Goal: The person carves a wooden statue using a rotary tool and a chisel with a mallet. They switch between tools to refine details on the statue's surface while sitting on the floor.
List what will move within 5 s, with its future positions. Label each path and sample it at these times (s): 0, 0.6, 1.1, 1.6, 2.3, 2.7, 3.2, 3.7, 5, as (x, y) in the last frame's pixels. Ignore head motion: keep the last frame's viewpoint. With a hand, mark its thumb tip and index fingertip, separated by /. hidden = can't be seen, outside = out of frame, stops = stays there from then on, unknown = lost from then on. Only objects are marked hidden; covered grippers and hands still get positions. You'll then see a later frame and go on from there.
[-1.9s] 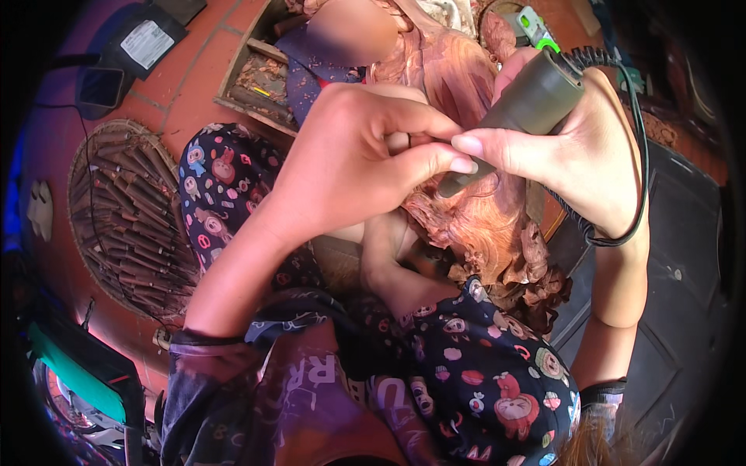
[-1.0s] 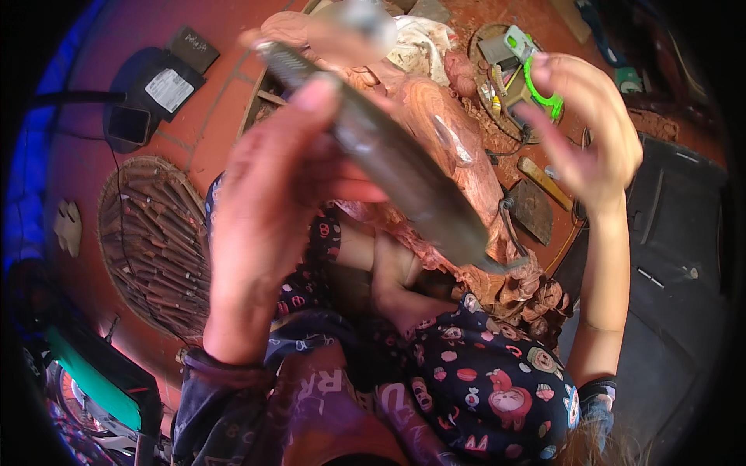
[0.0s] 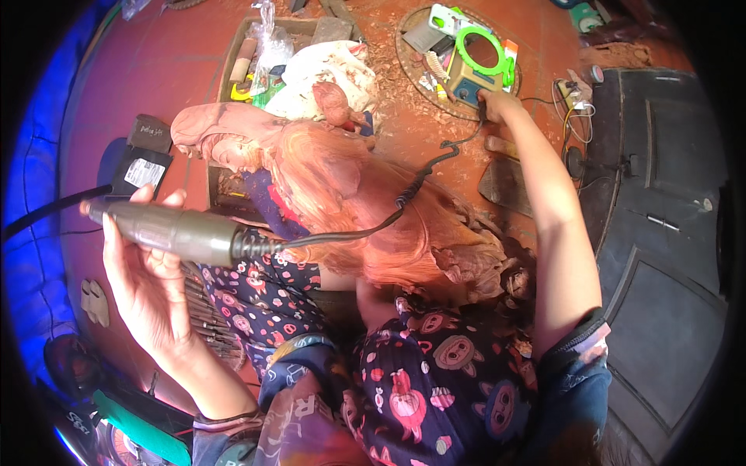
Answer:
olive green rotary tool: (175, 231) (512, 22) (428, 124) (426, 150) stops
wooden stick mallet: (511, 149) (511, 149) (511, 149) (511, 149) (520, 151) (506, 150) (542, 141) (553, 131) (541, 192)
rotary bit with pinkish head: (85, 207) outside (417, 81) (403, 114) stops
left hand: (107, 230)/(132, 192) (340, 47)/(338, 35) (173, 250)/(155, 239) (207, 250)/(199, 241) stops
right hand: (491, 108)/(481, 98) (520, 46)/(512, 28) (416, 117)/(429, 101) (424, 151)/(424, 135) (525, 146)/(522, 134) (502, 144)/(501, 134) (590, 127)/(592, 129) (538, 127)/(545, 119) (537, 196)/(532, 178)

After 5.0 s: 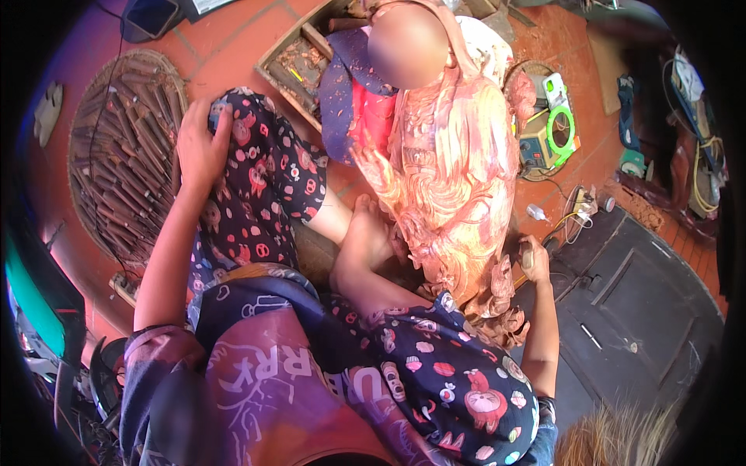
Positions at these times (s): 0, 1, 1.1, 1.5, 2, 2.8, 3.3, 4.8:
olive green rotary tool: (472, 161) (472, 161) (472, 161) (471, 158) (549, 160) (615, 166) (624, 182) (566, 155)
wooden stick mallet: (528, 256) (512, 225) (511, 225) (527, 219) stops
rotary bit with pinkish head: (464, 123) (464, 123) (464, 123) (465, 119) (547, 107) (563, 77) (538, 70) outside
left hand: (228, 107)/(219, 94) (221, 106)/(218, 93) (225, 106)/(222, 92) (223, 107)/(217, 95) (206, 94)/(206, 78) (617, 180)/(589, 142) (625, 201)/(601, 179) outside
right hand: (519, 256)/(524, 241) (520, 232)/(515, 218) (518, 230)/(513, 220) (461, 164)/(475, 170) (533, 161)/(531, 151) (550, 174)/(590, 164) (579, 193)/(612, 188) (532, 183)/(527, 175)

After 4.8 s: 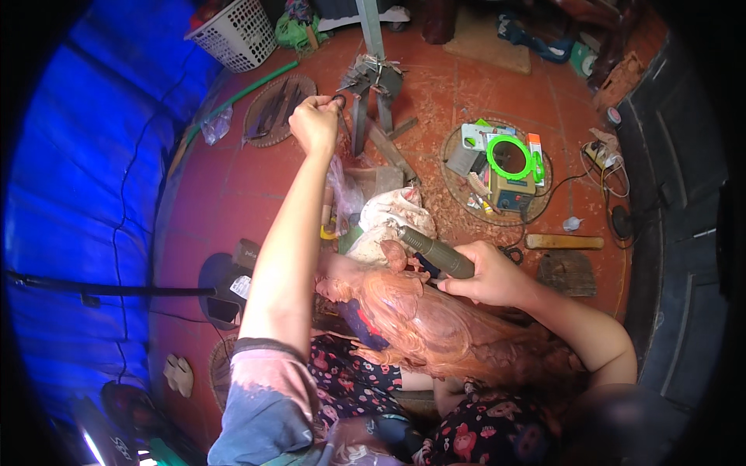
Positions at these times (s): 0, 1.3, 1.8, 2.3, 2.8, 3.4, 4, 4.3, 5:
olive green rotary tool: (441, 254) (429, 265) (431, 266) (443, 267) (476, 254) (483, 278) (489, 287) (481, 289) (457, 289)
rotary bit with pinkish head: (339, 100) (354, 59) hidden hidden hidden hidden hidden hidden (340, 71)
left hand: (336, 103)/(328, 101) (352, 53)/(351, 54) (300, 37)/(306, 37) (296, 42)/(307, 43) (364, 136)/(353, 141) (369, 150)/(368, 143) (372, 148)/(374, 147) (366, 160)/(360, 154) (347, 73)/(341, 69)
right hand: (446, 290)/(451, 282) (445, 293)/(453, 282) (444, 292)/(456, 283) (447, 293)/(455, 286) (467, 278)/(474, 269) (486, 280)/(495, 277) (488, 285)/(496, 281) (484, 291)/(490, 284) (466, 302)/(482, 294)

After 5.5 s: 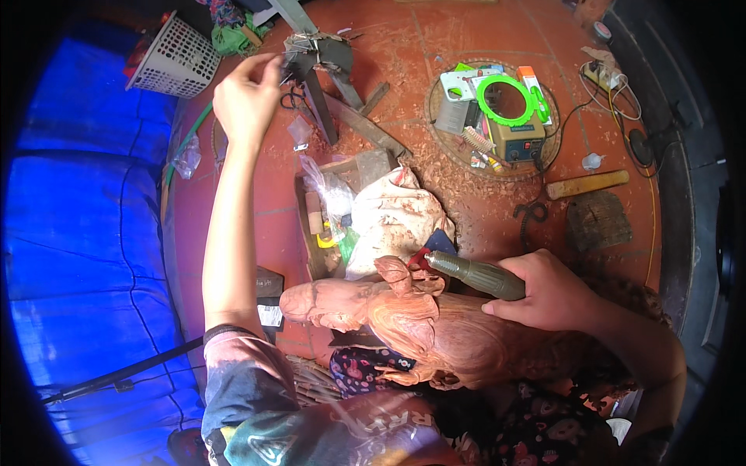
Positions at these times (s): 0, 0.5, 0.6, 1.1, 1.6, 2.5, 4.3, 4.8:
olive green rotary tool: (479, 276) (475, 279) (475, 282) (473, 286) (476, 286) (462, 271) (414, 349) (418, 346)
thin metal carving bit: (280, 82) (280, 82) (280, 82) (284, 79) (263, 79) (259, 198) (316, 393) (322, 384)
left hand: (279, 63)/(270, 60) (264, 62)/(264, 62) (262, 64)/(260, 66) (276, 83)/(283, 84) (257, 83)/(256, 77) (252, 184)/(251, 154) (293, 373)/(279, 359) (297, 366)/(284, 347)
right hand: (493, 308)/(516, 294) (490, 314)/(507, 297) (490, 316)/(501, 297) (490, 320)/(491, 296) (490, 319)/(500, 300) (478, 306)/(494, 285) (434, 391)/(442, 362) (435, 389)/(447, 357)

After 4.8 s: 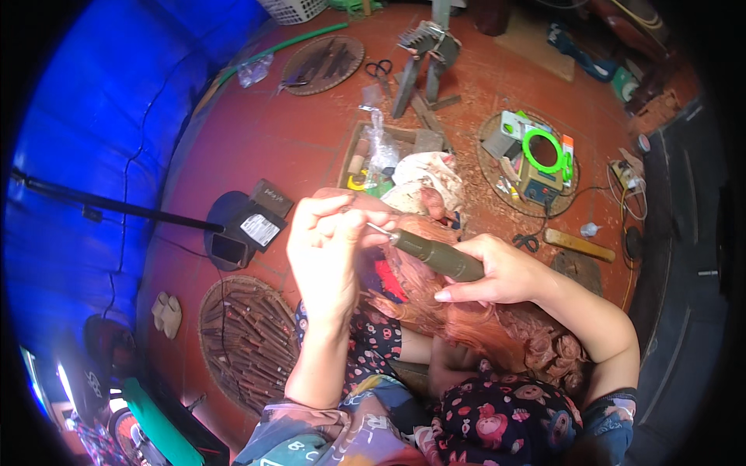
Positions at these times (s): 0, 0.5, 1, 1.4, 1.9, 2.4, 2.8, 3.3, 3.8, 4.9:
olive green rotary tool: (442, 257) (443, 253) (451, 258) (460, 262) (429, 251) (430, 283) (352, 278) (369, 265) (476, 310) (451, 304)
thin metal carving bit: (379, 228) (384, 225) (389, 224) (403, 214) (353, 240) (330, 245) (258, 272) (276, 250) (411, 278) (441, 305)
left hand: (355, 212)/(346, 196) (373, 223)/(362, 206) (382, 228)/(375, 203) (452, 270)/(474, 226) (397, 251)/(399, 222) (338, 263)/(366, 240) (261, 280)/(286, 260) (283, 253)/(316, 236) (421, 282)/(446, 276) (440, 310)/(445, 316)

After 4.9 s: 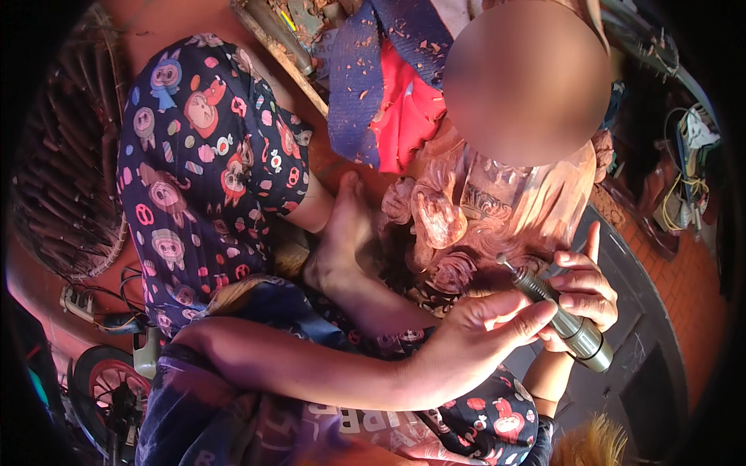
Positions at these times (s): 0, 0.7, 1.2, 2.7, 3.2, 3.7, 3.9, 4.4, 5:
olive green rotary tool: (565, 319) (568, 311) (569, 302) (559, 294) (567, 316) (555, 320) (547, 325) (539, 318) (536, 319)
thin metal carving bit: (505, 262) (505, 245) (495, 237) (466, 243) (495, 258) (498, 263) (501, 262) (472, 258) (462, 260)
left hand: (545, 310)/(554, 330) (552, 302)/(562, 328) (552, 294)/(563, 313) unknown
right hand: (541, 332)/(563, 302) (547, 326)/(568, 285) (544, 307)/(563, 275) (528, 303)/(548, 264) (543, 327)/(563, 295) (532, 324)/(548, 297) (533, 329)/(540, 295) (528, 307)/(526, 290) (522, 314)/(520, 295)

